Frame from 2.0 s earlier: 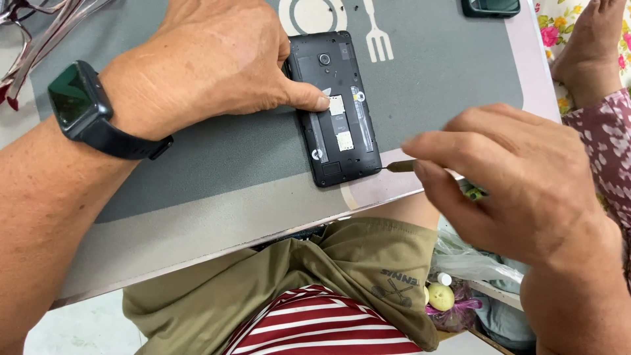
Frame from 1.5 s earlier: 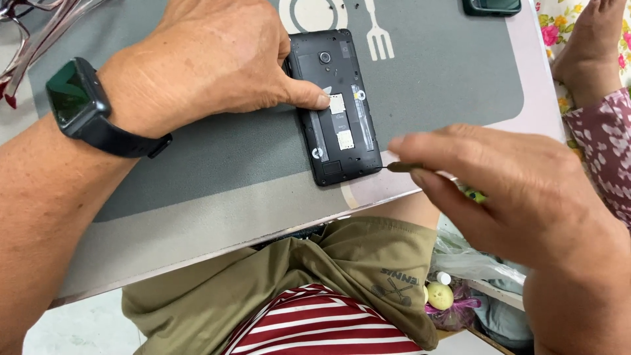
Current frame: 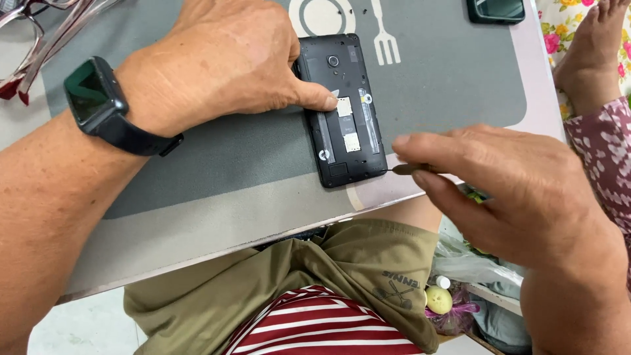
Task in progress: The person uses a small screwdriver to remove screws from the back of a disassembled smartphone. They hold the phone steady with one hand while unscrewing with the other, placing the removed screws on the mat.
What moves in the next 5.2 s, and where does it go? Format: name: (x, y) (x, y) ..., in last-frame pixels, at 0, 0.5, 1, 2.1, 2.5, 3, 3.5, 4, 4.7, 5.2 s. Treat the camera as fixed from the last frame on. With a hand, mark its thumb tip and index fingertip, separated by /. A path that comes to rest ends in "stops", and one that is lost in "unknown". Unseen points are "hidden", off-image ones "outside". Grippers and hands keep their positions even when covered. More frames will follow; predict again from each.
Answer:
small brass screwdriver: (418, 169) (417, 171) (429, 166) (417, 171) (417, 172) (406, 173) (414, 173) (416, 172) (427, 168) (410, 174)
right hand: (422, 168)/(403, 147) (426, 172)/(410, 150) (417, 163)/(415, 141) (429, 177)/(400, 153) (430, 173)/(405, 156) (428, 172)/(405, 157) (426, 172)/(411, 155) (417, 171)/(410, 149) (412, 163)/(406, 145) (431, 177)/(400, 164)

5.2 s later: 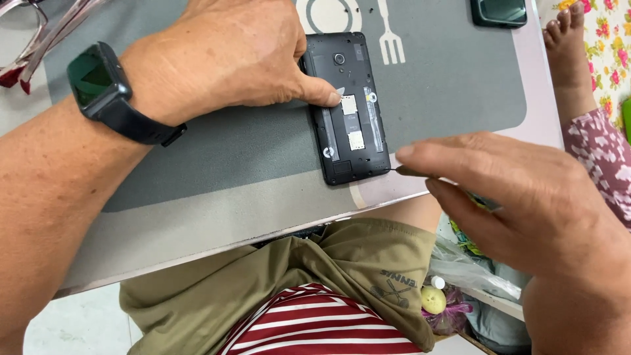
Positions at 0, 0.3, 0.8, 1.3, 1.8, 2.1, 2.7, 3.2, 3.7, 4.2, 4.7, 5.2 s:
small brass screwdriver: (416, 172) (431, 167) (433, 166) (416, 167) (412, 170) (408, 169) (407, 160) (414, 159) stops
left hand: (341, 104)/(265, 89) (342, 103)/(265, 89) (339, 104)/(266, 89) (340, 103)/(267, 89) (338, 106)/(269, 85) (331, 107)/(268, 90) stops
right hand: (437, 175)/(407, 161) (424, 172)/(417, 147) (419, 161)/(422, 142) (431, 151)/(428, 156) (424, 169)/(427, 165) (425, 171)/(422, 165) (427, 181)/(420, 156) (422, 170)/(424, 145) (425, 169)/(423, 144) (425, 164)/(426, 144) (430, 181)/(415, 158) (421, 169)/(425, 148)

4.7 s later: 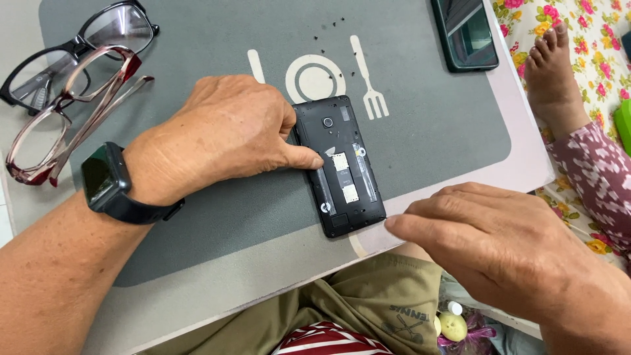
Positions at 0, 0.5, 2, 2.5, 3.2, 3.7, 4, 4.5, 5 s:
right hand: (413, 239)/(396, 221) (404, 227)/(405, 209) (414, 236)/(397, 220) (417, 229)/(405, 210) (418, 233)/(405, 216) (413, 244)/(391, 229) (414, 235)/(396, 220) (416, 238)/(394, 224) (417, 222)/(396, 218)

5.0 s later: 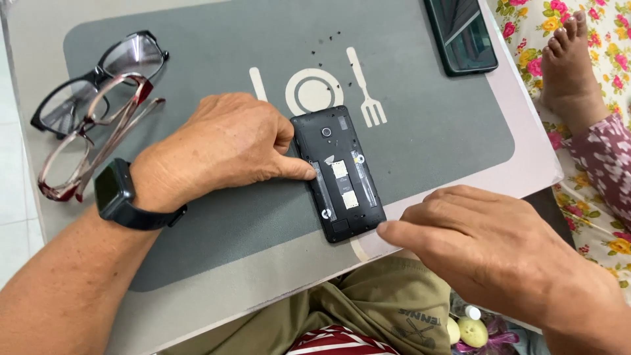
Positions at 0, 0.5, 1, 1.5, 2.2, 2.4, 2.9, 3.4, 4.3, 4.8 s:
small brass screwdriver: hidden hidden hidden outside (385, 18) (381, 18) (390, 12) (398, 13) (410, 7) (406, 7)
tiny black screw: hidden hidden hidden hidden (339, 35) (339, 35) (344, 29) (364, 19) (379, 10) (359, 17)
left hand: (312, 176)/(256, 159) (310, 173)/(255, 162) (309, 173)/(260, 166) (311, 174)/(255, 162) (304, 179)/(251, 157) (305, 182)/(252, 158) (303, 178)/(255, 158) (303, 173)/(254, 154) (302, 167)/(254, 156) (307, 77)/(284, 95)
right hand: (413, 229)/(390, 226) (403, 217)/(397, 215) (425, 215)/(393, 216) outside (388, 3)/outside (387, 2)/outside outside outside outside outside

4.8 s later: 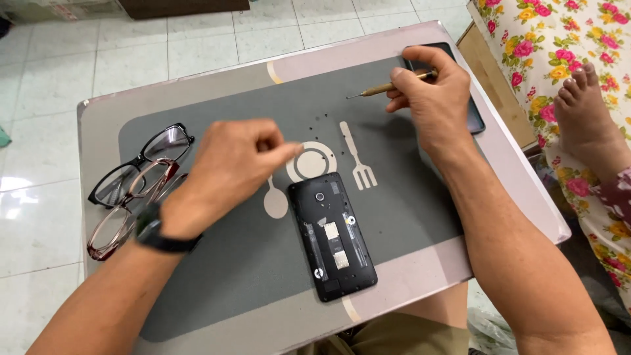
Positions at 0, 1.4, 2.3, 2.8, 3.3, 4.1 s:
small brass screwdriver: (388, 87) (393, 85) (380, 82) (384, 80) (393, 71) (383, 156)
tiny black screw: (348, 98) (362, 96) (350, 93) (349, 89) (351, 71) (342, 173)
left hand: (303, 150)/(283, 166) (335, 92)/(313, 106) (276, 102)/(278, 117) (300, 97)/(306, 96) unknown
right hand: (393, 71)/(399, 57) (399, 69)/(405, 49) (387, 72)/(393, 42) (390, 69)/(399, 40) (406, 62)/(414, 42) (389, 148)/(394, 120)

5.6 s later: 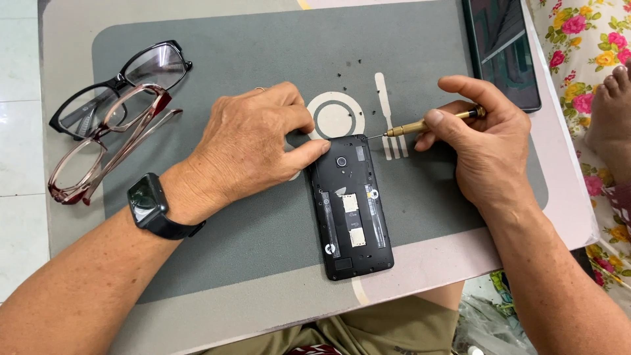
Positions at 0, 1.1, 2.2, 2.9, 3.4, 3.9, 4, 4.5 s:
small brass screwdriver: (420, 125) (419, 125) (393, 122) (376, 121) (380, 118) (370, 130) stops
left hand: (321, 141)/(301, 140) (322, 141)/(302, 139) (321, 139)/(299, 141) (321, 138)/(304, 135) (321, 141)/(320, 122) (323, 146)/(333, 122) (323, 147)/(336, 132) (316, 144)/(334, 145)
right hand: (428, 113)/(438, 84) (426, 109)/(432, 88) (393, 116)/(369, 93) (373, 104)/(355, 76) (367, 103)/(360, 65) (370, 101)/(351, 67) (363, 99)/(359, 63) (383, 102)/(356, 75)

